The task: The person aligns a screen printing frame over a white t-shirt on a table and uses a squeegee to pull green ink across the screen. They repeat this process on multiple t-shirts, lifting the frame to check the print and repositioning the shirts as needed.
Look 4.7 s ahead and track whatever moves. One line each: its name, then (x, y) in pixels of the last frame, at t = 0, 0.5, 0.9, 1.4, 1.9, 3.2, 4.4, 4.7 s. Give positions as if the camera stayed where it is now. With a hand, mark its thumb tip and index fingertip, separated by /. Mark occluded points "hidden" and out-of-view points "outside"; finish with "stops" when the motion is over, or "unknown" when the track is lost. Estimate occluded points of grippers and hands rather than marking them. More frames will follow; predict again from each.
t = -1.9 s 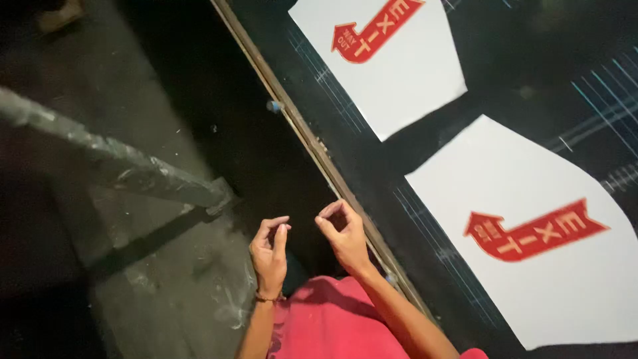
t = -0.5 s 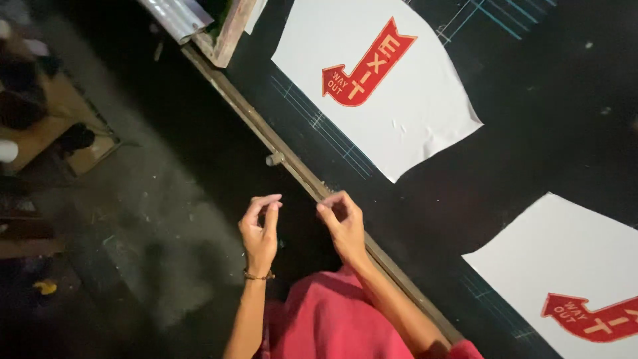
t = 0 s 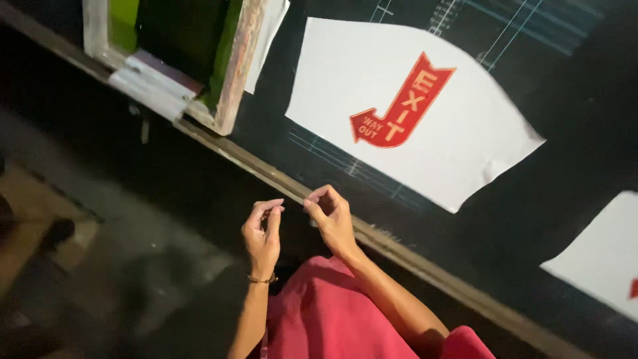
wooden screen printing frame with green mesh and black ink: (179, 40) (179, 40) (179, 40) (179, 40) (179, 40) outside outside outside
left hand: (276, 206)/(283, 200) (254, 174)/(264, 171) (328, 149)/(337, 148) (360, 121)/(368, 123) (327, 105)/(335, 107) outside outside outside
right hand: (303, 200)/(307, 198) (281, 180)/(283, 176) (365, 161)/(365, 160) (385, 136)/(384, 136) (344, 125)/(343, 121) (186, 59)/(192, 30) (183, 54)/(196, 30) (182, 52)/(196, 30)

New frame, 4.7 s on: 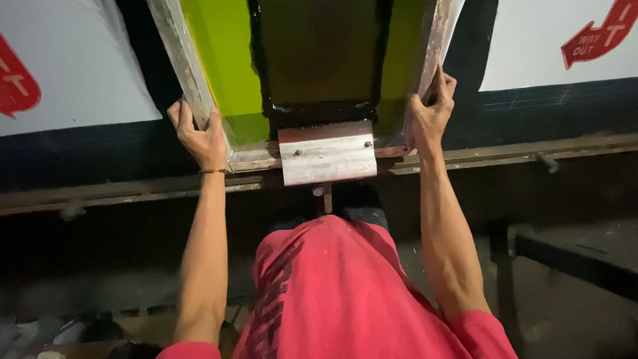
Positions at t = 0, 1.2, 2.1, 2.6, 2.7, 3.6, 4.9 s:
wooden screen printing frame with green mesh and black ink: (315, 45) (315, 29) stops
metal squeegee with red blade: (327, 155) (329, 155) (322, 150) (328, 17) outside (326, 18) outside
left hand: (213, 111)/(189, 96) (289, 175)/(296, 164) (276, 161)/(290, 156) (264, 10)/outside outside (248, 6)/outside outside
right hand: (417, 94)/(438, 58) (356, 162)/(345, 151) (346, 152)/(345, 149) (398, 15)/outside outside outside outside

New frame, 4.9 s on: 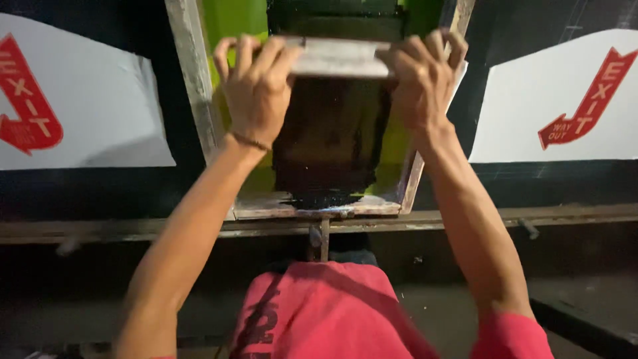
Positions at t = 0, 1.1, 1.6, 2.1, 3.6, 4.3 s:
wooden screen printing frame with green mesh and black ink: (329, 95) (329, 95) (329, 95) (329, 95) (340, 96) (345, 95)
metal squeegee with red blade: (337, 58) (333, 128) (328, 176) (325, 205) (331, 216) (336, 216)
left hand: (274, 55)/(296, 50) (275, 131)/(297, 129) (277, 182)/(295, 183) (280, 210)/(292, 210) (231, 183)/(209, 171) (239, 181)/(220, 173)
right hand: (391, 52)/(379, 55) (368, 123)/(365, 121) (356, 173)/(357, 174) (353, 204)/(350, 200) (412, 190)/(435, 165) (416, 188)/(438, 164)

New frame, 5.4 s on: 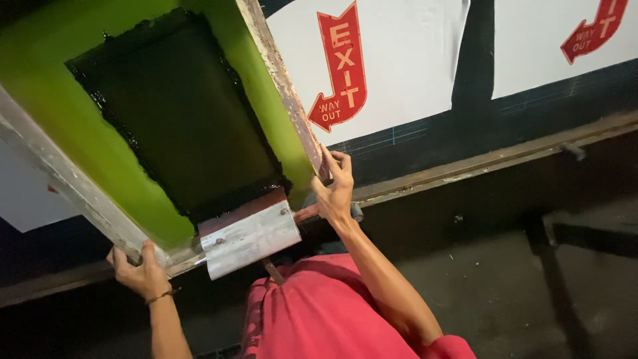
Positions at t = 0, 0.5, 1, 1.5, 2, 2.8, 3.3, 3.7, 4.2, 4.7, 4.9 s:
wooden screen printing frame with green mesh and black ink: (179, 115) (181, 116) (180, 116) (180, 115) (197, 111) (201, 107) (196, 112) (189, 118) (176, 122) (186, 109) (201, 110)
left hand: (146, 243)/(124, 235) (146, 242)/(124, 237) (146, 242)/(124, 235) (147, 241)/(121, 233) (148, 240)/(124, 240) (153, 244)/(128, 239) (151, 241)/(127, 238) (151, 237)/(131, 233) (154, 237)/(132, 231) (150, 231)/(131, 225) (148, 239)/(130, 234)

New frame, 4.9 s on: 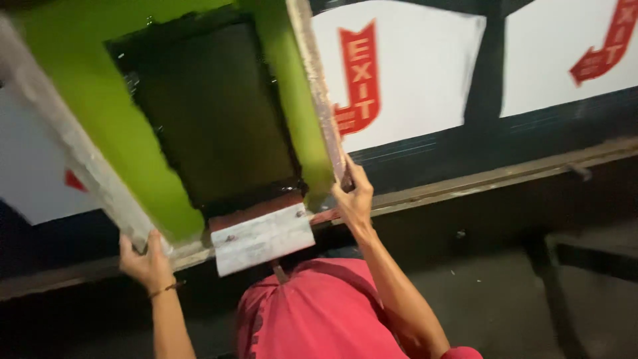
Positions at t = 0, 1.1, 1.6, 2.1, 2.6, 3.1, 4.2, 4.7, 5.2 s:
wooden screen printing frame with green mesh and black ink: (211, 110) (232, 116) (239, 112) (236, 114) (219, 125) (219, 125) hidden hidden hidden
metal squeegee with red blade: (261, 234) (267, 247) (263, 245) (265, 248) (317, 264) hidden hidden hidden hidden
left hand: (153, 232)/(135, 225) (164, 238)/(137, 237) (158, 239)/(131, 238) (156, 245)/(130, 243) (259, 246)/(246, 228) outside outside outside outside
right hand: (335, 182)/(343, 153) (339, 194)/(348, 164) (334, 195)/(343, 162) (336, 196)/(349, 167) (411, 230)/(415, 208) outside outside outside outside

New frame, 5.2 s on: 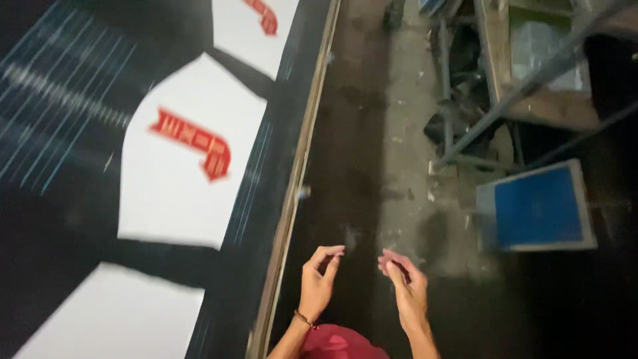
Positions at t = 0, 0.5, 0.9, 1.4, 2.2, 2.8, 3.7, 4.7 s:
left hand: (337, 256)/(344, 251) (333, 216)/(342, 212) (330, 196)/(336, 191) (337, 148)/(344, 142) (335, 92)/(338, 85) (350, 46)/(355, 41) (364, 13)/(369, 12) outside
right hand: (391, 263)/(385, 254) (391, 229)/(385, 221) (372, 178)/(366, 173) (375, 153)/(370, 148) (376, 85)/(369, 83) (395, 51)/(391, 49) (408, 17)/(404, 16) outside

